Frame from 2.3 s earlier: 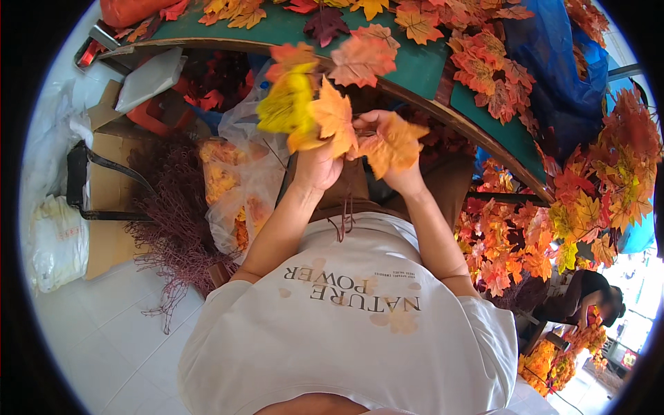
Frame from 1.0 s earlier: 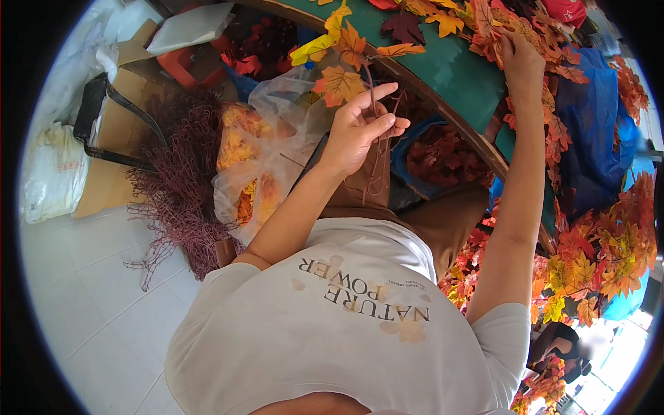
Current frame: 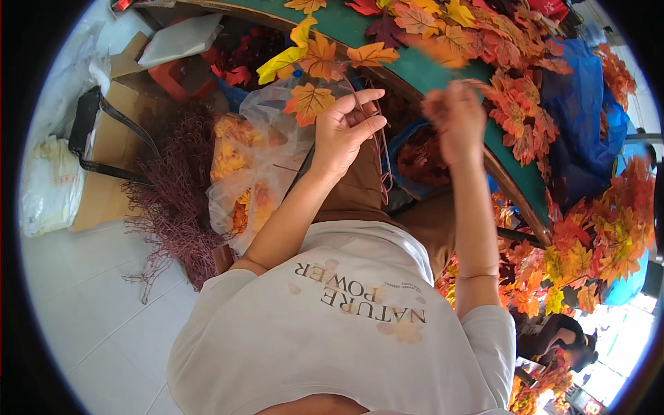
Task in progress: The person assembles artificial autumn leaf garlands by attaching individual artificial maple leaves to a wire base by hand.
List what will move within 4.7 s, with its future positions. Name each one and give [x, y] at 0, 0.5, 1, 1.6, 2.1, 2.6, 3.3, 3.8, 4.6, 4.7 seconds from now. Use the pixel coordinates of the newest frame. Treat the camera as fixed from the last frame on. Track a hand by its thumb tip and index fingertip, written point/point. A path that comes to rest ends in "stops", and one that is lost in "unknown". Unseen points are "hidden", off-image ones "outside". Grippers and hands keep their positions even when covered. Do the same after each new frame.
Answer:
wire garland with autumn leaves: [337, 78] [341, 86] [191, 76] [302, 91] [385, 90] [423, 112] [432, 129] [427, 129] [412, 125] [412, 125]
orange and coral leaf sprig: [446, 60] [458, 64] [560, 230] [492, 188] [474, 133] [464, 139] [446, 157] stops
left hand: [386, 121]/[381, 94] [335, 90]/[354, 117] [202, 74]/[229, 81] [392, 129]/[405, 101] [410, 163]/[431, 145] [425, 170]/[434, 146] [429, 173]/[437, 149] [428, 172]/[436, 151] [425, 176]/[421, 160] [424, 176]/[421, 160]
right hand: [459, 80]/[449, 84] [458, 98]/[446, 96] [548, 250]/[541, 229] [496, 214]/[493, 211] [468, 159]/[474, 153] [446, 168]/[449, 161] [440, 172]/[433, 168] [434, 172]/[431, 171] stops

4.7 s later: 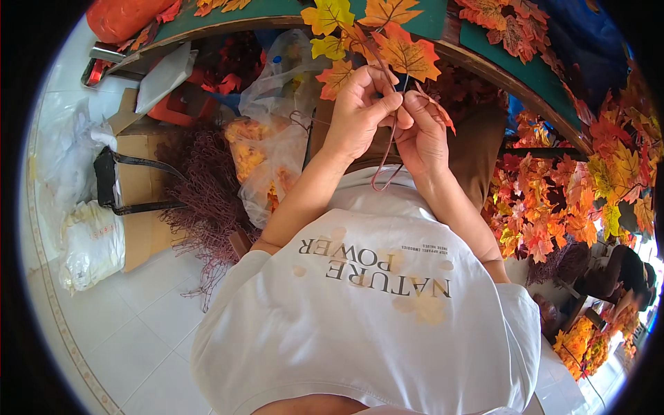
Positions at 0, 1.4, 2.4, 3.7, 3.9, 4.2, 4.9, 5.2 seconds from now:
wire garland with autumn leaves: [363, 52] [335, 66] [296, 79] [320, 72] [335, 71] [345, 74] [342, 72] [344, 69]
orange and coral leaf sprig: [415, 73] [371, 55] [326, 66] hidden hidden hidden hidden hidden
yellow maple leaf sprig: hidden hidden hidden [431, 72] [446, 55] [425, 63] stops
left hand: [401, 97]/[391, 83] [369, 78]/[378, 69] [369, 79]/[374, 69] [384, 82]/[389, 66] [401, 91]/[405, 66] [408, 99]/[403, 68] stops
right hand: [413, 94]/[408, 95] [392, 95]/[386, 105] outside [417, 104]/[401, 73] [442, 76]/[435, 68] [430, 86]/[425, 78] [421, 91]/[421, 86] [420, 92]/[421, 84]

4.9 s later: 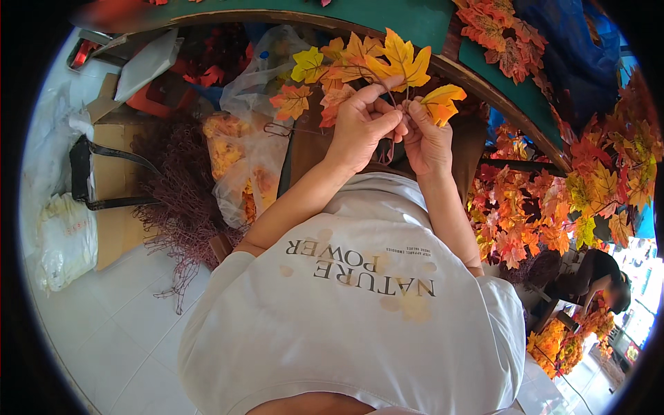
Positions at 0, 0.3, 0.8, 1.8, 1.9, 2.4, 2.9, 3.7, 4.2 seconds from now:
wire garland with autumn leaves: [340, 77] [342, 74] [342, 76] [311, 99] [323, 96] [313, 76] [315, 74] [313, 73] [314, 82]
yellow maple leaf sprig: [417, 79] [419, 78] [417, 75] [374, 70] [371, 75] [328, 52] [313, 56] [316, 62] [312, 85]
left hand: [402, 113]/[401, 80] [402, 114]/[403, 82] [400, 110]/[404, 85] [356, 92]/[360, 86] [366, 101]/[373, 103] [355, 92]/[359, 84] [346, 91]/[348, 82] [340, 97]/[342, 87] [331, 116]/[334, 103]
right hand: [416, 104]/[416, 98] [415, 104]/[416, 96] [409, 106]/[414, 97] [368, 109]/[362, 87] [372, 109]/[365, 84] [410, 99]/[416, 70] [471, 43]/[493, 26] [489, 60]/[500, 25] unknown

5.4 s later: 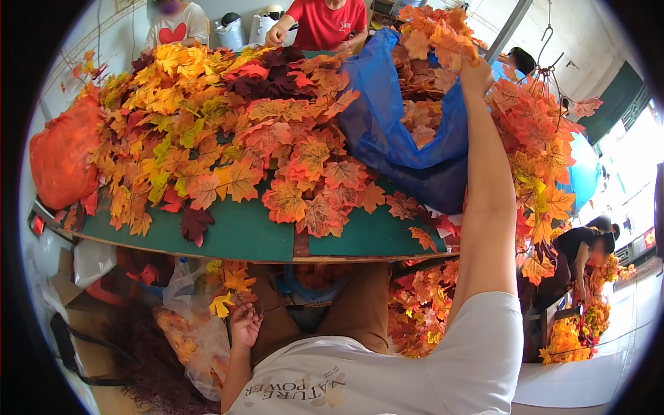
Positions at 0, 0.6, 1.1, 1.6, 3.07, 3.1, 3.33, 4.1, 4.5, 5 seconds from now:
wire garland with autumn leaves: [232, 290] [230, 288] [229, 291] [224, 288] [225, 315] [225, 315] [224, 313] [213, 302] [225, 308] [222, 298]
yellow maple leaf sprig: [226, 299] [227, 296] [224, 294] [213, 274] [227, 300] [227, 300] [227, 302] [197, 281] [222, 289] [228, 272]
bunch of pale orange leaves: [441, 39] [376, 168] [376, 192] [376, 198] stops
pale orange leaf sprig: hidden hidden hidden hidden [282, 303] [282, 303] [281, 302] [246, 291] [263, 295] hidden
left hand: [251, 315]/[249, 304] [250, 314]/[248, 304] [249, 314]/[247, 302] [243, 303]/[243, 289] [270, 325]/[260, 313] [270, 325]/[260, 313] [271, 323]/[262, 309] [217, 300]/[222, 295] [245, 307]/[254, 306] [254, 308]/[249, 296]
right hand: [463, 53]/[470, 53] [396, 169]/[396, 162] [394, 190]/[410, 187] [368, 233]/[373, 224] [281, 313]/[283, 302] [281, 313]/[283, 302] [279, 316]/[282, 304] [261, 315]/[254, 308] [266, 306]/[257, 303] [263, 305]/[248, 297]

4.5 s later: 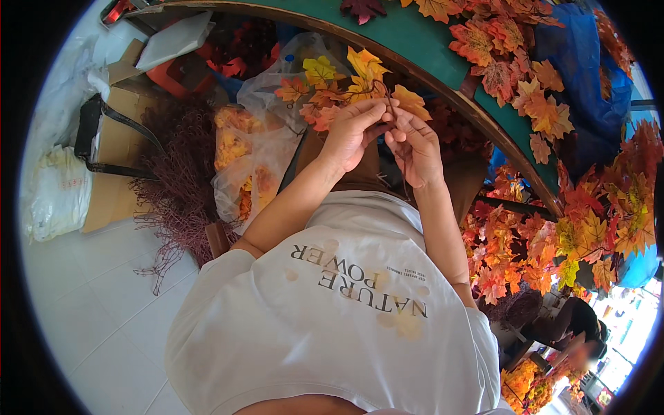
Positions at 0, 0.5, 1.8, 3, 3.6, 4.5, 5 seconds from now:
wire garland with autumn leaves: [351, 93] [347, 87] [340, 88] [354, 86] [352, 84] [349, 77] [345, 75]
yellow maple leaf sprig: [365, 71] [376, 63] [369, 65] hidden hidden hidden hidden
red-orange maple leaf sprig: hidden hidden [439, 29] [416, 104] [415, 101] [405, 107] [370, 77]
left hand: [379, 103]/[390, 108] [382, 113]/[381, 101] [377, 104]/[374, 102] [388, 112]/[382, 103] [388, 112]/[382, 102] [373, 103]/[367, 94] [364, 100]/[358, 78]
right hand: [403, 116]/[392, 108] [389, 118]/[381, 99] [441, 52]/[433, 54] [404, 108]/[404, 104] [402, 110]/[402, 104] [380, 108]/[377, 105] outside

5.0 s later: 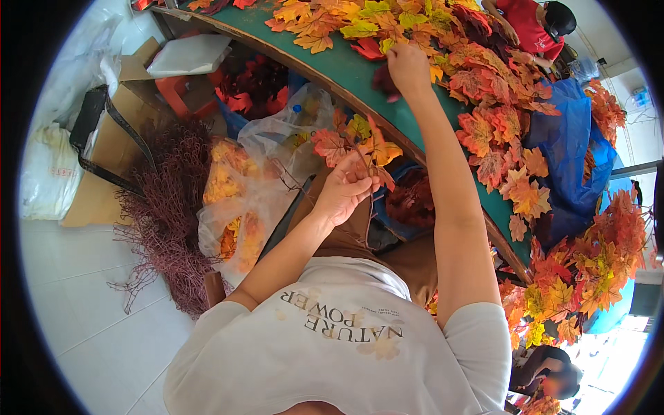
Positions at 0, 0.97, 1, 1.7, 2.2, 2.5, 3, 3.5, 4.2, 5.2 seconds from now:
wire garland with autumn leaves: [355, 147] [357, 152] [354, 152] [361, 163] [357, 164] [358, 161] [365, 154] [351, 141] [335, 144] [340, 138]
red-orange maple leaf sprig: [378, 154] [368, 144] [365, 144] [365, 151] [363, 153] [360, 154] [362, 153] [346, 136] hidden hidden
red and maroon leaf sprig: hidden hidden hidden [420, 179] [416, 183] [415, 194] [406, 183] [377, 159] [333, 153] [349, 139]
yellow-green maple leaf sprig: hidden hidden hidden hidden hidden hidden [359, 37] [359, 37] [359, 37] [461, 68]
left hand: [369, 176]/[366, 152] [371, 180]/[383, 173] [371, 177]/[383, 171] [396, 200]/[396, 171] [393, 199]/[390, 169] [389, 195]/[389, 174] [379, 192]/[382, 171] [369, 181]/[371, 170] [342, 161]/[351, 163] [359, 165]/[358, 156]
right hand: [386, 52]/[393, 53] [451, 38]/[446, 41] [460, 37]/[452, 39] [410, 192]/[409, 183] [405, 194]/[401, 188] [397, 194]/[395, 191] [388, 194]/[386, 190] [374, 175]/[373, 167] [379, 46]/[373, 32] [460, 79]/[455, 77]

